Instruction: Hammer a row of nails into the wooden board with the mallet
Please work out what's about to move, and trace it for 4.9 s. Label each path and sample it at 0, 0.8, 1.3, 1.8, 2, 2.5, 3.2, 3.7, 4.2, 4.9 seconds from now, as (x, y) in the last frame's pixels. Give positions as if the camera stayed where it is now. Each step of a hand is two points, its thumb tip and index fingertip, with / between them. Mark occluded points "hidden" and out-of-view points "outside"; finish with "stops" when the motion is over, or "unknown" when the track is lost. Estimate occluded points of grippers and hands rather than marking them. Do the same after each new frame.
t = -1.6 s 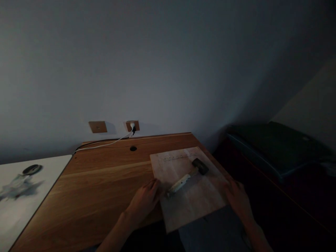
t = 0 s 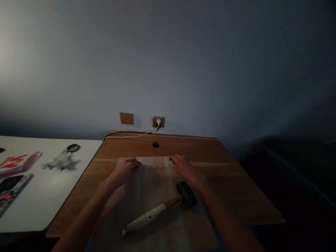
square plywood board: (153, 200) (153, 200) (153, 200) (153, 200) (153, 200) (153, 200) (153, 200) (149, 197) (126, 187) (162, 198)
bunch of small nails: (156, 167) (150, 166) (149, 165) (146, 165) (146, 164) (154, 175) (160, 173) stops
left hand: (136, 166)/(140, 168) (139, 165)/(139, 169) (142, 166)/(144, 170) (141, 167)/(144, 170) (141, 165)/(144, 168) (148, 185)/(155, 177) (113, 213)/(117, 187) (115, 219)/(120, 198) unknown
right hand: (173, 163)/(168, 163) (162, 166)/(159, 168) (157, 166)/(154, 167) (151, 164)/(148, 167) (151, 165)/(147, 171) (159, 181)/(153, 175) (196, 210)/(201, 189) (189, 209)/(193, 190) (167, 202)/(167, 186) (210, 206)/(208, 197)

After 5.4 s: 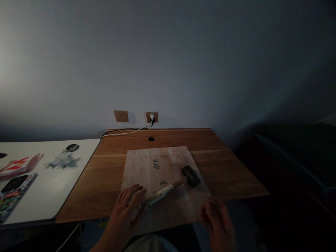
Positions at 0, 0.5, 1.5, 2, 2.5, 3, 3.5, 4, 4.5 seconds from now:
black-headed mallet with white handle: (172, 187) (171, 186) (183, 186) (184, 187) (185, 185) (185, 186) (185, 186) (185, 187) (186, 195)
left hand: (143, 205)/(145, 192) (142, 210)/(146, 195) (166, 210)/(166, 203) (169, 211)/(169, 210) (167, 211)/(174, 207) (169, 211)/(177, 210) (169, 213)/(173, 204) (170, 215)/(178, 207) outside/(180, 216)
right hand: (209, 205)/(207, 200) (185, 203)/(185, 197) (190, 182)/(191, 185) (192, 188)/(190, 188) (192, 188)/(191, 193) (193, 189)/(191, 193) (194, 190)/(191, 192) (192, 195)/(189, 190) (187, 204)/(192, 189)

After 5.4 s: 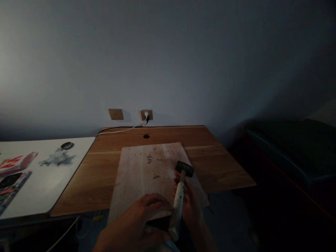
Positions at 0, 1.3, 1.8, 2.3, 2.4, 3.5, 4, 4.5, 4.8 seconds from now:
black-headed mallet with white handle: (180, 189) (178, 191) (176, 191) (177, 190) (177, 190) (180, 194) (182, 195) (182, 197) (180, 200)
left hand: (168, 240)/(176, 212) (161, 248)/(171, 212) (143, 185)/(143, 171) stops

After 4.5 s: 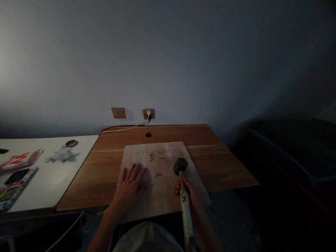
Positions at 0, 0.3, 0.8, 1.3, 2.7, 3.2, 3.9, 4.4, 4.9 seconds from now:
black-headed mallet with white handle: (184, 195) (182, 197) (183, 198) (191, 199) (188, 184) stops

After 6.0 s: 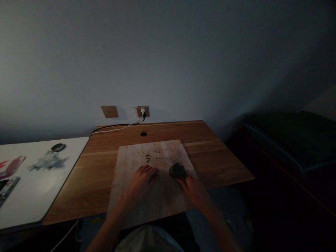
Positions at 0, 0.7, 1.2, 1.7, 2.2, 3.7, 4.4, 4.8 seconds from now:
black-headed mallet with white handle: (186, 185) (178, 185) (179, 186) (178, 185) (193, 197) (192, 179) stops
small metal nail: hidden hidden hidden hidden hidden (148, 161) (167, 142) (160, 135)
left hand: (154, 176)/(159, 174) (154, 180)/(158, 180) (152, 182)/(160, 178) (153, 182)/(160, 177) (155, 181)/(159, 178) (145, 165)/(149, 163) (167, 143)/(168, 142) (161, 135)/(161, 135)
right hand: (179, 180)/(179, 179) (170, 181)/(171, 180) (172, 183)/(173, 184) (173, 181)/(173, 183) (186, 173)/(179, 180) (186, 174)/(186, 175) (185, 176)/(184, 177) (186, 178)/(186, 180)

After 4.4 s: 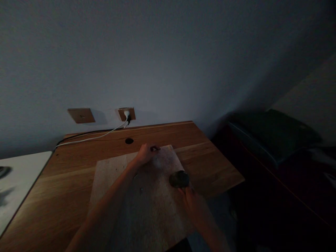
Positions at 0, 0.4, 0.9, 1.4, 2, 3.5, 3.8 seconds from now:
black-headed mallet with white handle: (186, 193) (187, 193) (186, 194) (186, 193) (186, 193) (186, 186) (187, 183)
small metal nail: (158, 149) (149, 142) (164, 154) stops
left hand: (157, 150)/(159, 150) (151, 142)/(150, 142) (162, 157)/(166, 155) (161, 158)/(165, 156) (161, 158)/(165, 156) (161, 159)/(166, 153) (160, 158)/(166, 153)
right hand: (180, 189)/(179, 190) (182, 191)/(181, 193) (182, 190)/(179, 192) (182, 190)/(180, 191) (181, 189)/(179, 188) (178, 181)/(179, 188) (175, 161)/(176, 167)

